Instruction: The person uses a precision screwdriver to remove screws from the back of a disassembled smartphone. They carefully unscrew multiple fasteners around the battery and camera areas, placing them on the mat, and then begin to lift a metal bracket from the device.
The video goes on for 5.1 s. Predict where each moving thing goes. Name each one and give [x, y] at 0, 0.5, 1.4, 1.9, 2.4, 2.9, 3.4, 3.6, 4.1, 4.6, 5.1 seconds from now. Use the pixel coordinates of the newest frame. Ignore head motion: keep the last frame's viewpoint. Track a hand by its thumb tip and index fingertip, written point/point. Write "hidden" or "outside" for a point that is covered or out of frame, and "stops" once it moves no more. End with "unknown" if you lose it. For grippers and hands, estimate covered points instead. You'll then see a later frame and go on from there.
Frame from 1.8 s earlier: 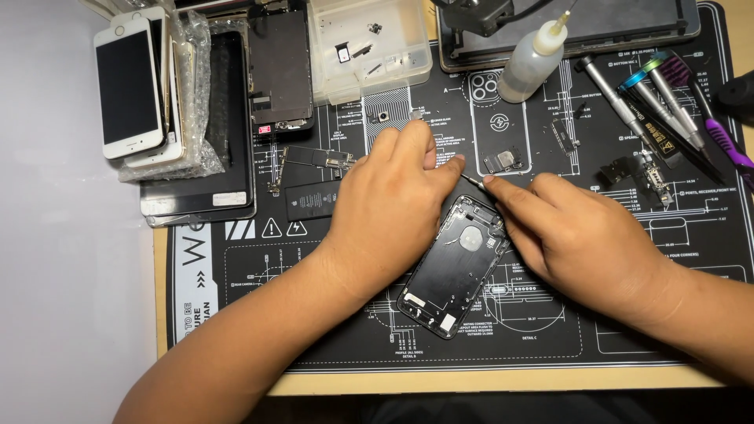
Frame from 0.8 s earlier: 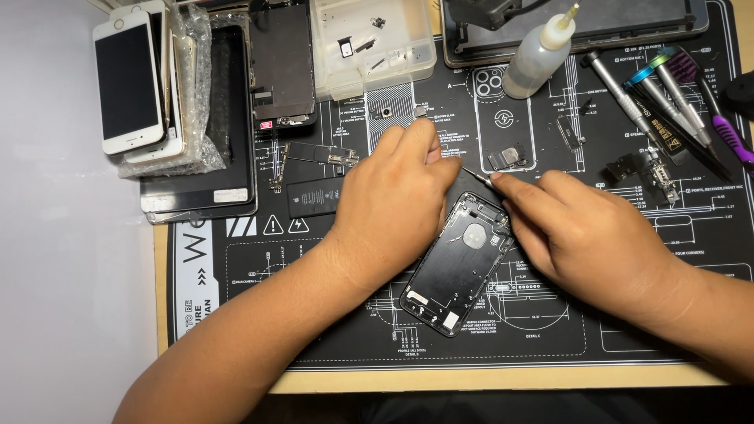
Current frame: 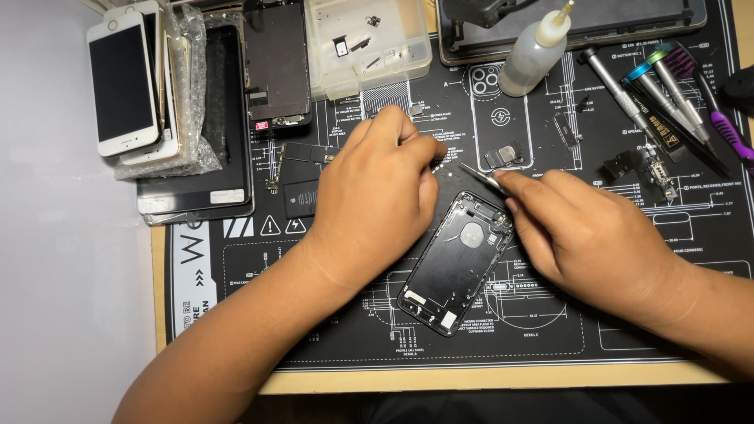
silver precision screwdriver: [490, 183] [495, 192] [500, 190] [514, 192] [519, 203] [473, 247] [466, 255] [466, 256] [464, 256] [452, 250] [461, 254]
left hand: [422, 171]/[432, 157] [445, 236]/[430, 237] [439, 184]/[425, 183] [454, 184]/[443, 186] [425, 215]/[411, 226] [414, 256]/[427, 233] [417, 253]/[424, 233] [415, 252]/[423, 233] [415, 256]/[422, 234] stops
right hand: [515, 205]/[500, 175] [522, 210]/[504, 185] [523, 207]/[505, 180] [507, 217]/[507, 180] [526, 221]/[518, 185] [506, 273]/[479, 238] [495, 292]/[466, 245] [495, 293]/[466, 244] [491, 286]/[465, 244] [482, 287]/[461, 253] [502, 278]/[471, 244]

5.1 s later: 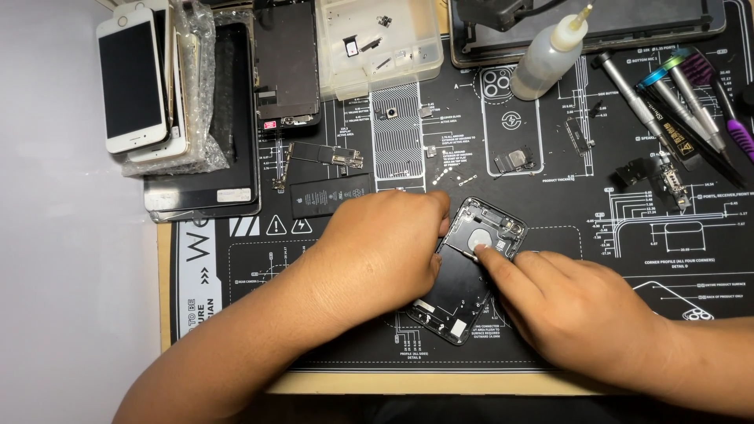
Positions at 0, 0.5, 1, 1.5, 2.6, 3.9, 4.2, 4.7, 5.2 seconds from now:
silver precision screwdriver: [474, 258] [474, 258] [483, 259] [482, 258] [483, 258] [483, 229] [497, 229] [460, 217] [461, 222]
left hand: [432, 259]/[434, 234] [431, 258]/[435, 233] [432, 258]/[436, 233] [434, 259]/[436, 232] [436, 260]/[436, 233] [349, 267]/[374, 272] [367, 288]/[382, 275] [393, 278]/[391, 210] [398, 284]/[413, 206]
right hand: [515, 284]/[484, 248] [493, 278]/[483, 247] [494, 274]/[493, 246] [497, 271]/[495, 250] [505, 276]/[489, 247] [500, 234]/[497, 229] [504, 241]/[494, 225] [488, 241]/[472, 214] [484, 241]/[470, 217]

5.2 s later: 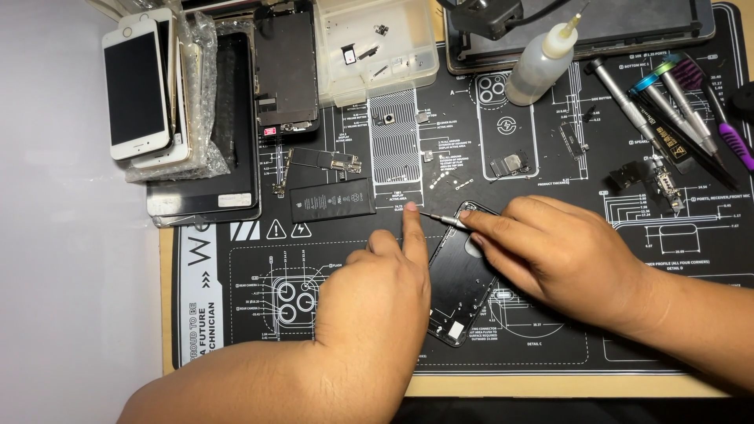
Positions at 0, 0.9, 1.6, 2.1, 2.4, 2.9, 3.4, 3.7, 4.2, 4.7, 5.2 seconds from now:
silver precision screwdriver: [456, 223] [497, 222] [495, 252] [495, 243] [495, 243] [492, 245] [492, 240] [489, 239] [488, 238] [497, 241] [490, 237]
left hand: [395, 285]/[409, 208] [439, 254]/[425, 241] [413, 255]/[415, 251] [399, 263]/[415, 252] [397, 262]/[415, 251] [403, 262]/[427, 238] [414, 257]/[430, 246] [417, 255]/[432, 246] [423, 252]/[434, 246] stops
right hand: [479, 242]/[464, 218] [513, 244]/[503, 212] [520, 280]/[513, 247] [524, 273]/[513, 239] [522, 275]/[511, 239] [519, 272]/[508, 239] [506, 259]/[509, 243] [511, 257]/[500, 236] [510, 260]/[500, 235] [507, 259]/[503, 233] [515, 260]/[504, 234]

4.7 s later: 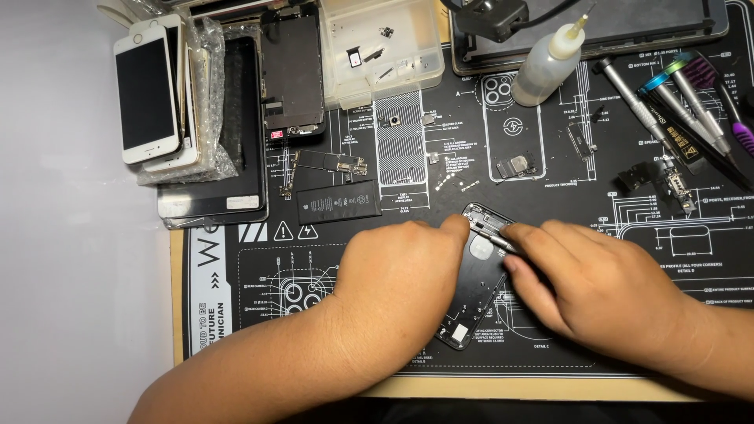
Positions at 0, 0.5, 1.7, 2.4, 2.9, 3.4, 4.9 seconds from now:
silver precision screwdriver: [502, 243] [495, 239] [491, 237] [463, 226] [455, 219] [457, 218] [480, 218]
left hand: [428, 257]/[440, 249] [428, 258]/[442, 247] [421, 259]/[436, 249] [342, 235]/[365, 238] [378, 282]/[400, 219] [400, 279]/[416, 206] [400, 276]/[413, 206]
right hand: [512, 262]/[508, 235] [520, 262]/[509, 236] [521, 268]/[507, 234] [504, 254]/[478, 220] [495, 246]/[467, 212] [495, 245]/[469, 213] [504, 240]/[491, 208]

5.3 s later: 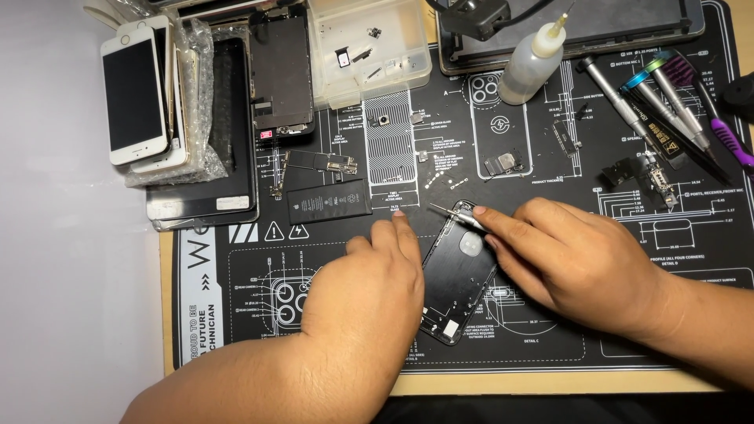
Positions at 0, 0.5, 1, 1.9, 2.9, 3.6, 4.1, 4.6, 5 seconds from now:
silver precision screwdriver: [468, 220] [484, 225] [499, 232] [495, 233] [488, 230] [486, 226] [485, 225] [495, 232] [496, 231]
left hand: [388, 282]/[398, 216] [408, 268]/[426, 251] [414, 266]/[426, 260] [417, 264]/[431, 249] [420, 267]/[436, 223] [419, 264]/[440, 218] [423, 259]/[440, 219] stops
right hand: [491, 241]/[478, 212] [510, 249]/[495, 217] [528, 259]/[513, 227] [522, 267]/[510, 231] [519, 268]/[502, 234] [514, 257]/[495, 225] [515, 256]/[494, 223] [512, 250]/[501, 220] [515, 248]/[504, 220]

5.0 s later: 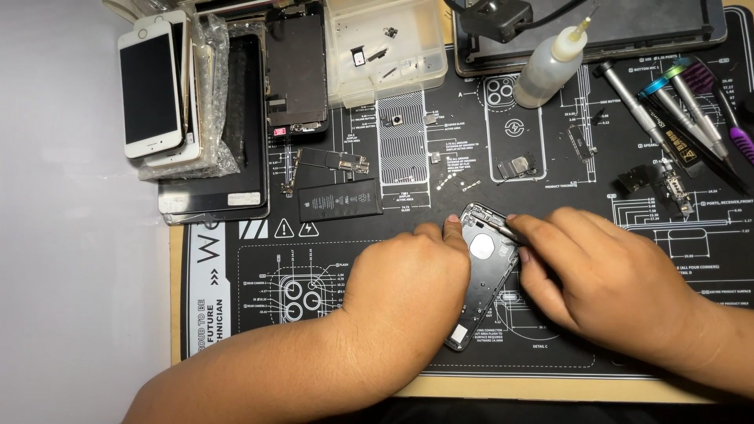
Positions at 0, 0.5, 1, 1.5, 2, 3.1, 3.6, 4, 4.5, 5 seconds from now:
silver precision screwdriver: [508, 233] [504, 232] [496, 225] [498, 223] [506, 229] [515, 231] [514, 227] [517, 230] [514, 222] [473, 210]
left hand: [435, 259]/[450, 219] [429, 260]/[449, 217] [430, 259]/[449, 217] [427, 261]/[449, 217] [427, 262]/[449, 216] [433, 262]/[454, 219] [428, 264]/[455, 219] [429, 259]/[447, 258] [391, 198]/[381, 213] [387, 207]/[402, 209]
right hand: [527, 251]/[515, 223] [529, 251]/[513, 219] [528, 254]/[508, 222] [524, 251]/[508, 219] [526, 246]/[513, 219] [529, 241]/[519, 225] [527, 241]/[524, 225] [534, 245]/[528, 227] [539, 236]/[523, 217] [515, 235]/[485, 205]

